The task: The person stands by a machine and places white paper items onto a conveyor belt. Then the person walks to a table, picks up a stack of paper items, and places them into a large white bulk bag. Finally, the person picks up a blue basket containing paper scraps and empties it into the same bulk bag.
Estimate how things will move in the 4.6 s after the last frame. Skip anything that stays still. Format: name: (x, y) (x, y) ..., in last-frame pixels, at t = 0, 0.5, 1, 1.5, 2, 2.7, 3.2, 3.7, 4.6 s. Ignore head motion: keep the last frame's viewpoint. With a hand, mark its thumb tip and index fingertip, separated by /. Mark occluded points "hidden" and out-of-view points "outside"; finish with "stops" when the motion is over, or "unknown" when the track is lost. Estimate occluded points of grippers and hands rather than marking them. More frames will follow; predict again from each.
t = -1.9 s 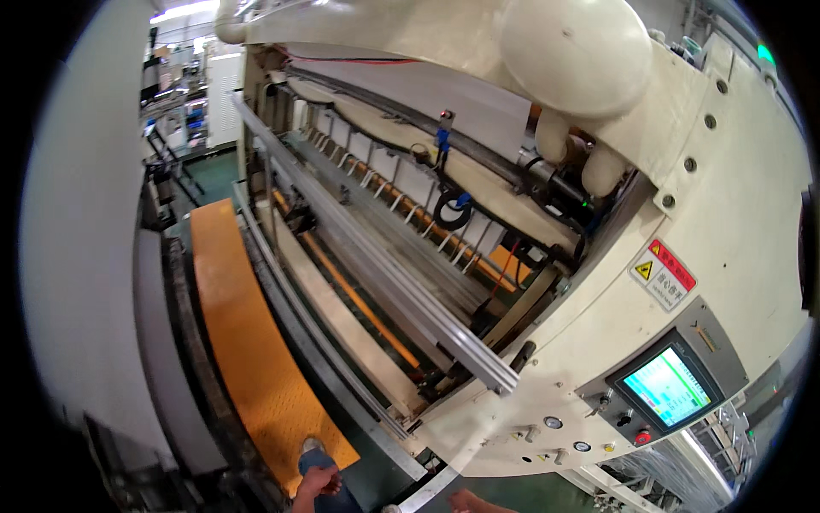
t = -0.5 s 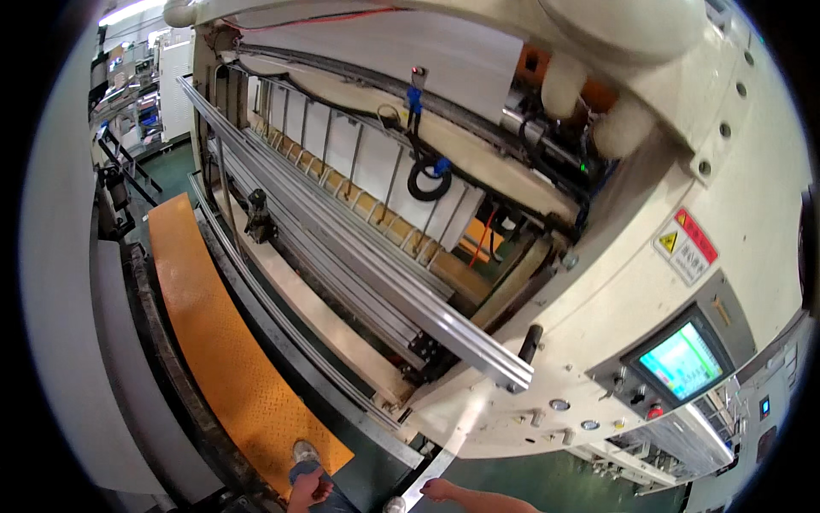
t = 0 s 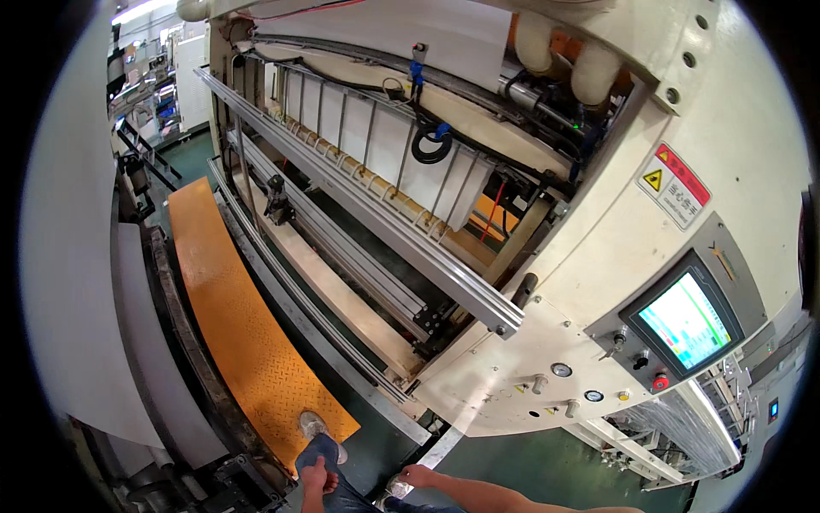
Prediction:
left hand: (319, 455)/(333, 475) (330, 453)/(329, 464) (331, 449)/(341, 470) (329, 454)/(343, 474) (329, 454)/(343, 473) (329, 457)/(343, 475) (342, 466)/(341, 475) (363, 478)/(355, 478) (366, 481)/(358, 478)
right hand: (397, 479)/(402, 477) (433, 485)/(437, 487) (444, 488)/(447, 492) (437, 482)/(441, 486) (449, 489)/(449, 490) (441, 486)/(441, 487) (442, 476)/(445, 479) (408, 450)/(407, 453) (452, 484)/(452, 489)

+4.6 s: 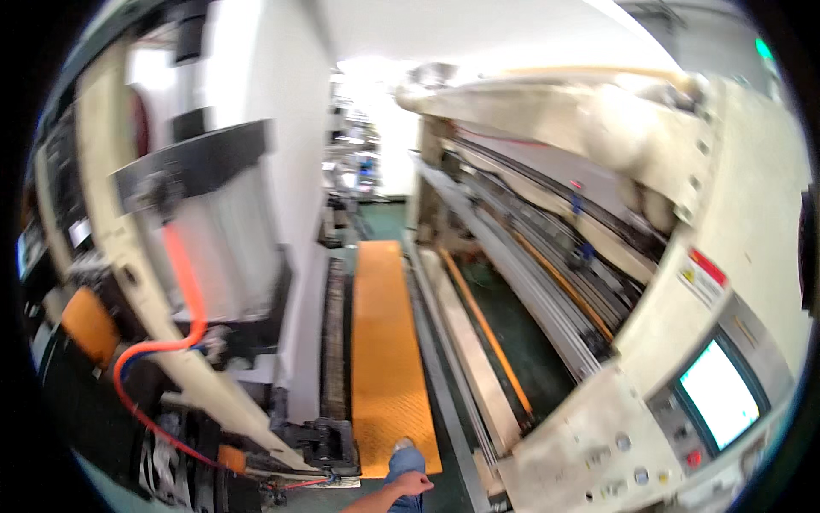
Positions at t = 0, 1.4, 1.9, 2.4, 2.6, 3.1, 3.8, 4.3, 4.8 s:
left hand: (430, 485)/(424, 484) outside unknown

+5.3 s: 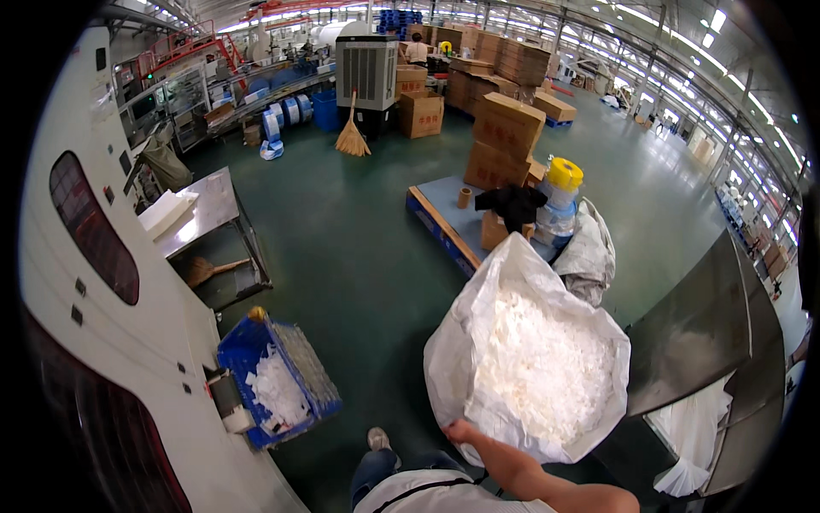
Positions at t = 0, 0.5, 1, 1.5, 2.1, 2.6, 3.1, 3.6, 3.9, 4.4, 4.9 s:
left hand: (349, 500)/(351, 505) (277, 304)/(278, 307) (294, 292)/(292, 296) (268, 195)/(268, 198) (270, 194)/(272, 195) (264, 180)/(266, 183) (210, 171)/(212, 174) (184, 190)/(190, 196) (175, 199)/(182, 204) (166, 203)/(171, 209) (167, 195)/(172, 201)
right hand: (441, 431)/(446, 437) (422, 367)/(424, 376) (360, 217)/(364, 224) (344, 194)/(347, 199) (314, 147)/(316, 149) (246, 150)/(249, 152) (191, 173)/(192, 176) (138, 217)/(136, 221) (125, 246)/(124, 255) (144, 219)/(143, 230) (139, 212)/(134, 226)

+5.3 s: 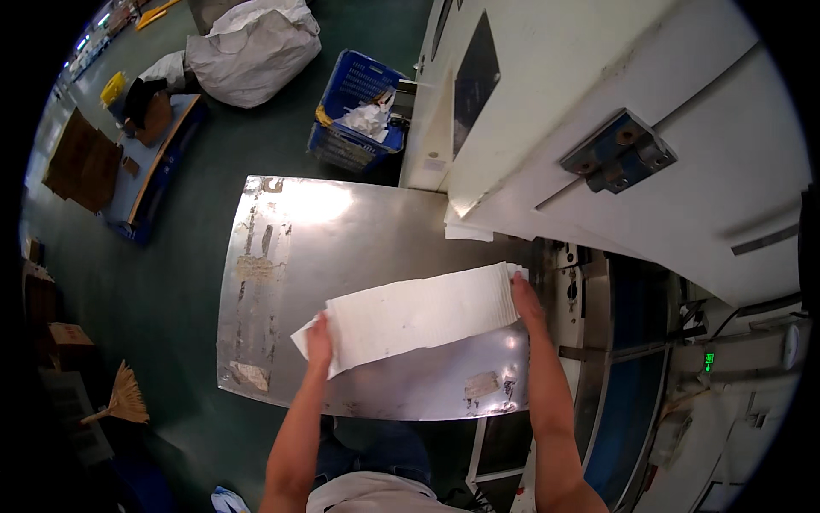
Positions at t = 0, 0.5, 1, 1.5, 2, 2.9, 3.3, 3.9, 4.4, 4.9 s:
short stack of folded white paper: (420, 315) (423, 317) (392, 338) (323, 358) (290, 382) (270, 371) (257, 359) (172, 198) (196, 97) (220, 29)
long stack of folded white paper: (416, 321) (424, 320) (390, 332) (316, 354) (287, 373) (279, 360) (269, 345) (160, 183) (187, 85) (213, 19)
left hand: (327, 315)/(321, 320) (337, 312)/(349, 313) (311, 325)/(334, 324) (252, 330)/(256, 328) (233, 331)/(243, 323) (229, 309)/(240, 306) (221, 289)/(234, 288) (145, 157)/(156, 159) (163, 68)/(171, 70) (188, 22)/(195, 22)
right hand: (515, 275)/(516, 280) (503, 282)/(488, 288) (461, 307)/(451, 313) (382, 353)/(376, 355) (355, 406)/(348, 397) (333, 403)/(339, 401) (329, 397)/(329, 392) unknown

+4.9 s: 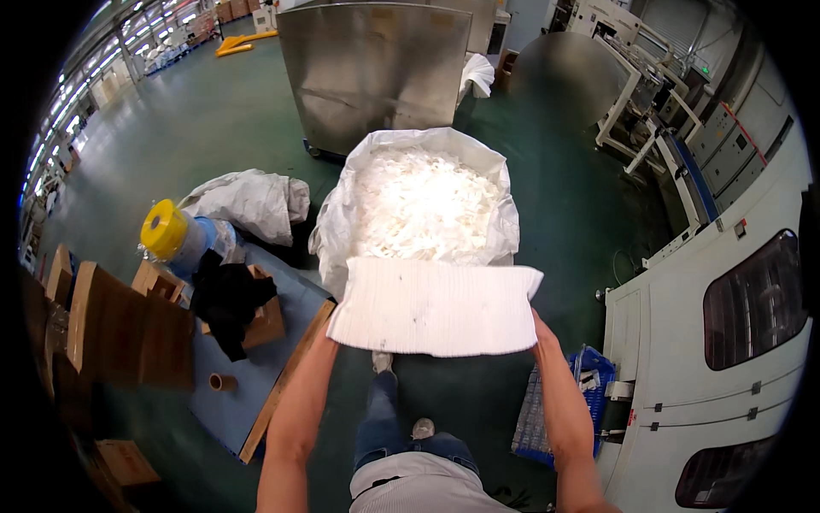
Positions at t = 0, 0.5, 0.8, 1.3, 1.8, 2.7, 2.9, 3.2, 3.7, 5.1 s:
short stack of folded white paper: (436, 308) (425, 200) (420, 191) hidden hidden hidden hidden hidden hidden hidden
long stack of folded white paper: (436, 310) (420, 210) hidden hidden hidden hidden hidden hidden hidden hidden
large white bulk bag: (418, 212) (418, 212) (418, 212) (414, 228) (412, 233) (412, 230) (422, 234) (416, 226) (423, 228) (428, 230)
left hand: (359, 282)/(377, 283) (375, 183)/(386, 186) (406, 253)/(400, 258) (377, 286)/(367, 288) (320, 267)/(320, 272) (332, 251)/(333, 250) (320, 244)/(311, 244) (325, 245)/(320, 240) (329, 274)/(337, 268) (528, 224)/(523, 224)
right hand: (514, 299)/(500, 299) (477, 196)/(465, 203) (436, 247)/(448, 253) (424, 310)/(436, 312) (471, 313)/(491, 319) (466, 282)/(465, 273) (482, 290)/(484, 290) (509, 291)/(511, 286) (506, 306)/(505, 292) (576, 415)/(569, 417)

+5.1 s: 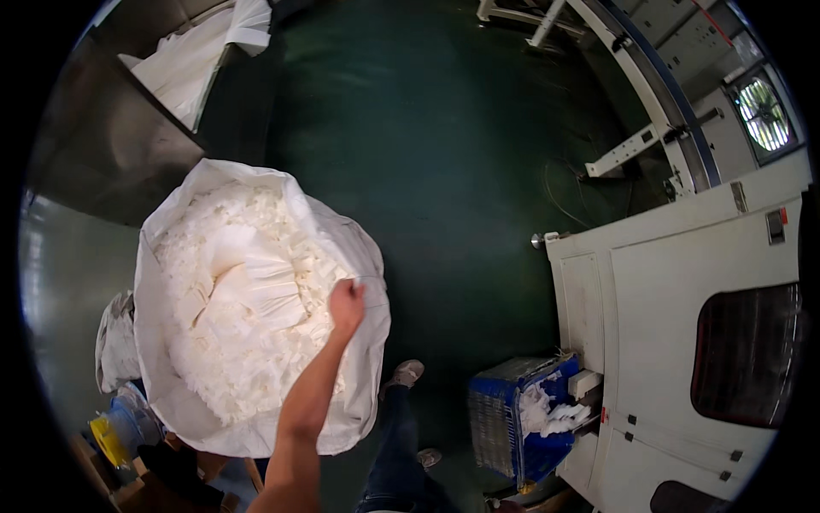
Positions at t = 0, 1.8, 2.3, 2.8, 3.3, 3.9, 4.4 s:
blue plastic basket: (525, 419) (538, 417) (542, 453) (402, 485) (210, 405) (209, 429) (479, 498)
large white bulk bag: (260, 308) (266, 336) stops
left hand: (359, 287)/(353, 289) (512, 440)/(504, 437) (497, 493)/(496, 483) (406, 511)/(420, 504) (298, 478)/(303, 474) (339, 484)/(336, 476) (411, 507)/(412, 491)
right hand: (505, 505)/(500, 502) (539, 465)/(538, 466) (565, 492)/(572, 487) outside (209, 511)/(183, 501) unknown

